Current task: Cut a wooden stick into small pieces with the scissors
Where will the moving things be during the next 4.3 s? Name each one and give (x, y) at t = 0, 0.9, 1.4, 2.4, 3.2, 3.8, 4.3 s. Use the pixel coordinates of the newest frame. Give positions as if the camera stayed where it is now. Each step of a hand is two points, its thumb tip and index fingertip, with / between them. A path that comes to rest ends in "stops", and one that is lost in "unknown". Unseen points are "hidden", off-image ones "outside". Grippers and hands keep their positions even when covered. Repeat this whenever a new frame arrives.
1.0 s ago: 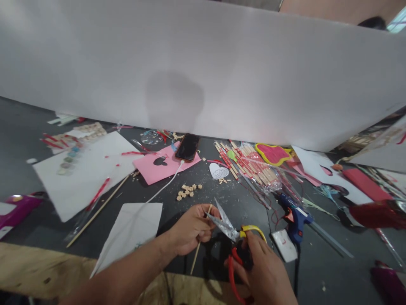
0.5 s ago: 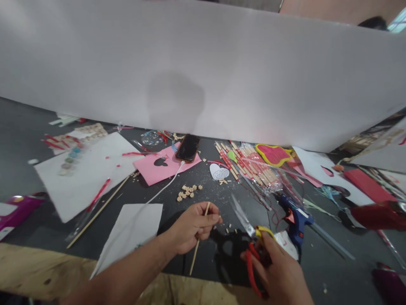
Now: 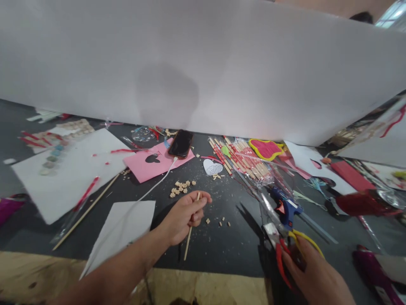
scissors with red and yellow handles: (284, 236) (271, 238) (264, 237) (261, 230) stops
thin wooden stick: (191, 227) (193, 230) (194, 231) (194, 232) (190, 226) (190, 228) (194, 235)
blue hot glue gun: (287, 207) (287, 207) (287, 207) (322, 212) (311, 207) stops
left hand: (208, 198)/(210, 199) (208, 198)/(212, 201) (211, 203)/(213, 206) (213, 207)/(215, 209) (208, 199)/(209, 198) (210, 203)/(211, 203) (218, 211)/(214, 215)
right hand: (284, 247)/(289, 241) (272, 248)/(276, 239) (265, 248)/(266, 240) (321, 219)/(326, 211) (219, 224)/(217, 220) (218, 216)/(217, 218) (218, 214)/(218, 217)

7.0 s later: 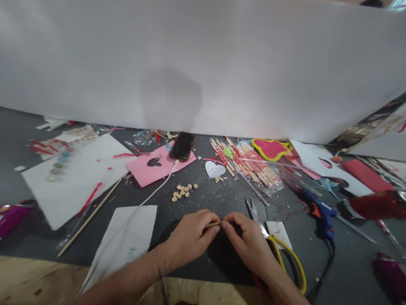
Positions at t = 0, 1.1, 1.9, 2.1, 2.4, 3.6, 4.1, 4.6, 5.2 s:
scissors with red and yellow handles: (266, 235) (266, 235) (266, 235) (266, 235) (264, 239) (246, 240) (238, 240) (235, 241) (235, 237)
thin wooden stick: (198, 228) (194, 227) (193, 224) (192, 223) (191, 221) (188, 215) (185, 212) (190, 216) (193, 220)
left hand: (218, 226)/(219, 228) (214, 222)/(211, 229) (213, 219)/(212, 225) (212, 217)/(212, 223) (211, 214)/(210, 220) (206, 203)/(207, 209) (205, 199)/(205, 207) (209, 208)/(210, 212) (212, 214)/(213, 221)
right hand: (224, 222)/(224, 229) (223, 220)/(224, 229) (232, 215)/(230, 220) (244, 211)/(240, 212) (265, 240)/(266, 232) (261, 283)/(255, 213) (240, 273)/(254, 215) (238, 271)/(250, 215) (236, 252)/(238, 220)

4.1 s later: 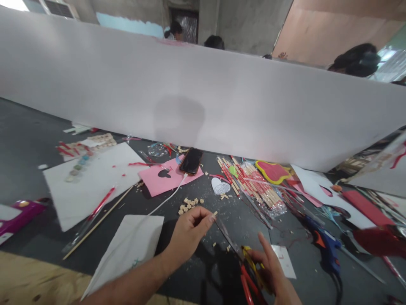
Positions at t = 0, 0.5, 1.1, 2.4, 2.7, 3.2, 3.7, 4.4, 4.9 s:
scissors with red and yellow handles: (243, 261) (241, 261) (240, 257) (238, 246) stops
thin wooden stick: (194, 226) (198, 230) (201, 235) stops
left hand: (214, 215)/(213, 223) (217, 224)/(217, 229) (220, 231)/(219, 238) (217, 232)/(220, 236) (219, 234)/(219, 235) (219, 233)/(219, 240) (219, 232)/(218, 239) (218, 231)/(217, 237) (221, 231)/(216, 235)
right hand: (244, 299)/(258, 237) (242, 297)/(254, 236) (241, 275)/(242, 241) (231, 257)/(239, 249) (230, 255)/(238, 249) (227, 262)/(237, 243) (228, 261)/(238, 251) (226, 261)/(238, 246) (228, 259)/(239, 250)

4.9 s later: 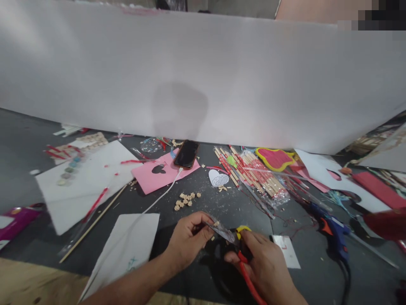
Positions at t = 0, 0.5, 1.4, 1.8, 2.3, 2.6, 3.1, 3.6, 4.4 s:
right hand: (227, 254)/(238, 244) (228, 250)/(241, 246) (228, 252)/(238, 238) (229, 248)/(238, 239) (231, 245)/(238, 241) (226, 255)/(238, 239) (229, 249)/(240, 241) (227, 263)/(239, 237) (228, 255)/(239, 242)

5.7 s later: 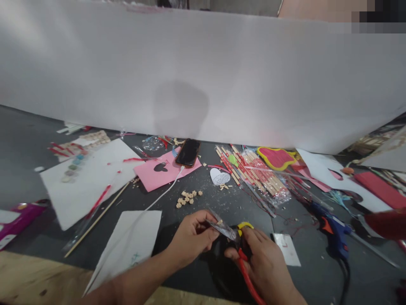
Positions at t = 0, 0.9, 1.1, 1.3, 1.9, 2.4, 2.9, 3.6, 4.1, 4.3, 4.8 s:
left hand: (222, 228)/(217, 229) (221, 233)/(217, 234) (220, 237)/(214, 232) (221, 235)/(216, 232) (220, 230)/(215, 229) (222, 227)/(217, 227) (219, 232)/(214, 232) (220, 224)/(216, 227) (219, 220)/(216, 222) (219, 222)/(215, 223) (220, 226)/(218, 227)
right hand: (230, 245)/(239, 240) (230, 246)/(238, 239) (229, 249)/(239, 244) (230, 249)/(239, 245) (229, 247)/(239, 241) (231, 244)/(242, 242) (229, 252)/(239, 248) (230, 247)/(242, 246) (232, 244)/(243, 241) (231, 251)/(244, 237) (229, 257)/(240, 232)

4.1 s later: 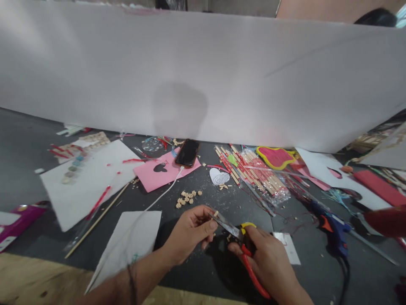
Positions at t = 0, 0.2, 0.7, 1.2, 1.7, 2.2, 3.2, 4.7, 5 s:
left hand: (218, 220)/(215, 221) (218, 221)/(214, 223) (220, 226)/(217, 227) (223, 228)/(219, 230) (220, 225)/(218, 227) (217, 226)/(214, 227) (219, 227)/(215, 229) (217, 223)/(215, 229) (218, 222)/(215, 227)
right hand: (232, 244)/(243, 240) (230, 250)/(243, 236) (228, 257)/(240, 231) (230, 248)/(239, 233) (230, 245)/(240, 244) (228, 249)/(239, 246) (229, 248)/(242, 246) (231, 248)/(243, 248) (232, 248)/(244, 249)

